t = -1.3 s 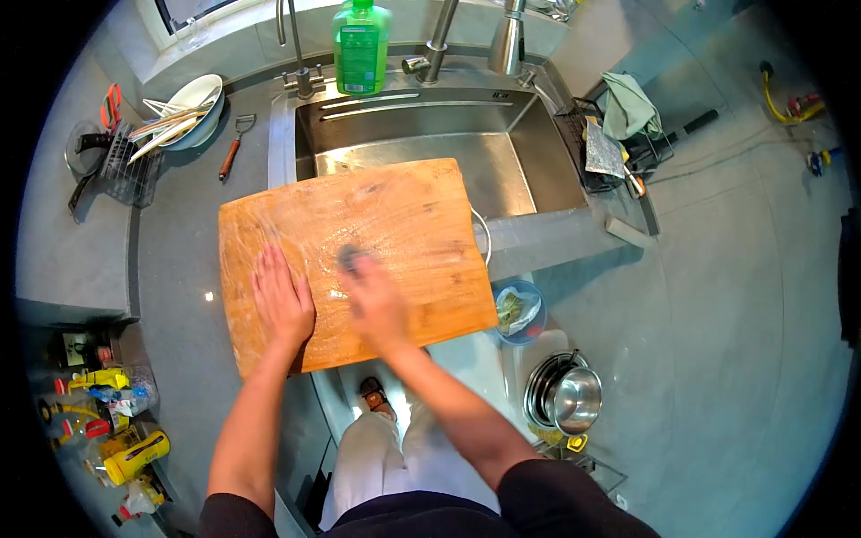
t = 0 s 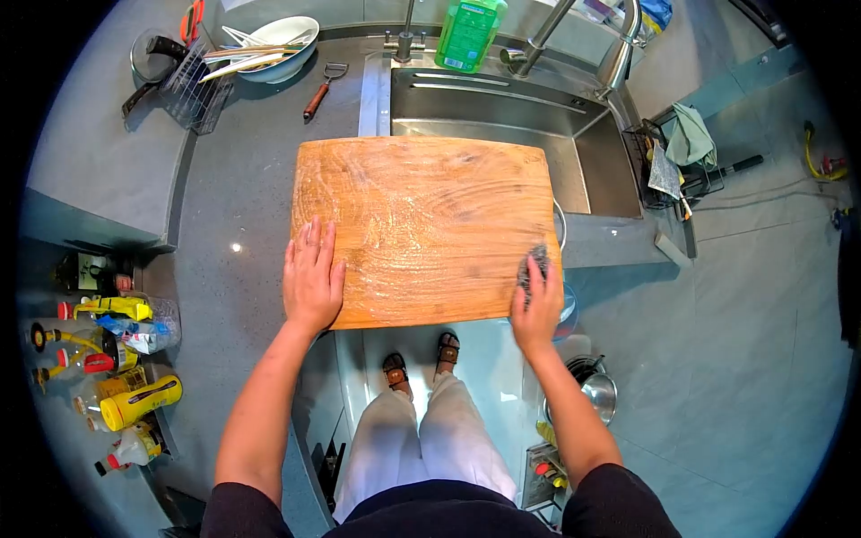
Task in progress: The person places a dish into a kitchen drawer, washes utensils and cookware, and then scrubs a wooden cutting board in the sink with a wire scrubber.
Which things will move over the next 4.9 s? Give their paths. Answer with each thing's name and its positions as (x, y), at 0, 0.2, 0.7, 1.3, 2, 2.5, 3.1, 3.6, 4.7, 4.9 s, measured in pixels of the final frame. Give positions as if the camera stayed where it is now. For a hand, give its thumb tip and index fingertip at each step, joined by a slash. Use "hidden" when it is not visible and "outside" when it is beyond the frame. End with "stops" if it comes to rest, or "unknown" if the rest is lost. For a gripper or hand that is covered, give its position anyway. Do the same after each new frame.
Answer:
wooden cutting board: (424, 230) (427, 230) (427, 229) (420, 222) (418, 213) (424, 210) (427, 209) (412, 197) (414, 246) (414, 252)
steel wire scrubber: (533, 269) (386, 253) (454, 241) (354, 183) (477, 152) (521, 145) (393, 139) (304, 167) (493, 172) (494, 174)
left hand: (338, 263)/(330, 223) (339, 263)/(331, 223) (335, 262)/(328, 223) (334, 261)/(320, 220) (343, 230)/(321, 186) (345, 232)/(321, 191) (347, 237)/(321, 195) (342, 236)/(319, 201) (353, 188)/(362, 161) (355, 218)/(343, 185)
right hand: (517, 288)/(528, 259) (375, 292)/(375, 258) (437, 281)/(445, 245) (353, 225)/(345, 187) (470, 175)/(471, 144) (503, 168)/(510, 135) (397, 167)/(390, 138) (325, 200)/(302, 174) (483, 176)/(495, 150) (484, 179)/(498, 153)

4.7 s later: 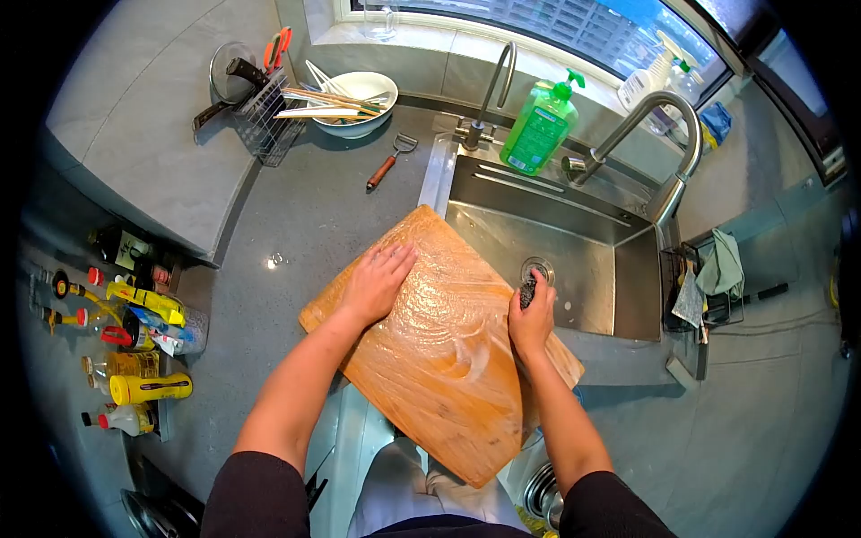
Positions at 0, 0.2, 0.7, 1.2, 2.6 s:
wooden cutting board: (441, 343) (440, 349) (440, 350) (443, 338) (489, 315)
steel wire scrubber: (529, 289) (529, 291) (509, 321) (433, 245) (564, 306)
left hand: (399, 276)/(412, 252) (395, 305)/(390, 271) (391, 304)/(380, 266) (417, 316)/(403, 277) (420, 282)/(388, 284)
right hand: (519, 291)/(536, 268) (519, 293)/(538, 272) (489, 345)/(502, 319) (436, 275)/(429, 256) (550, 317)/(567, 284)

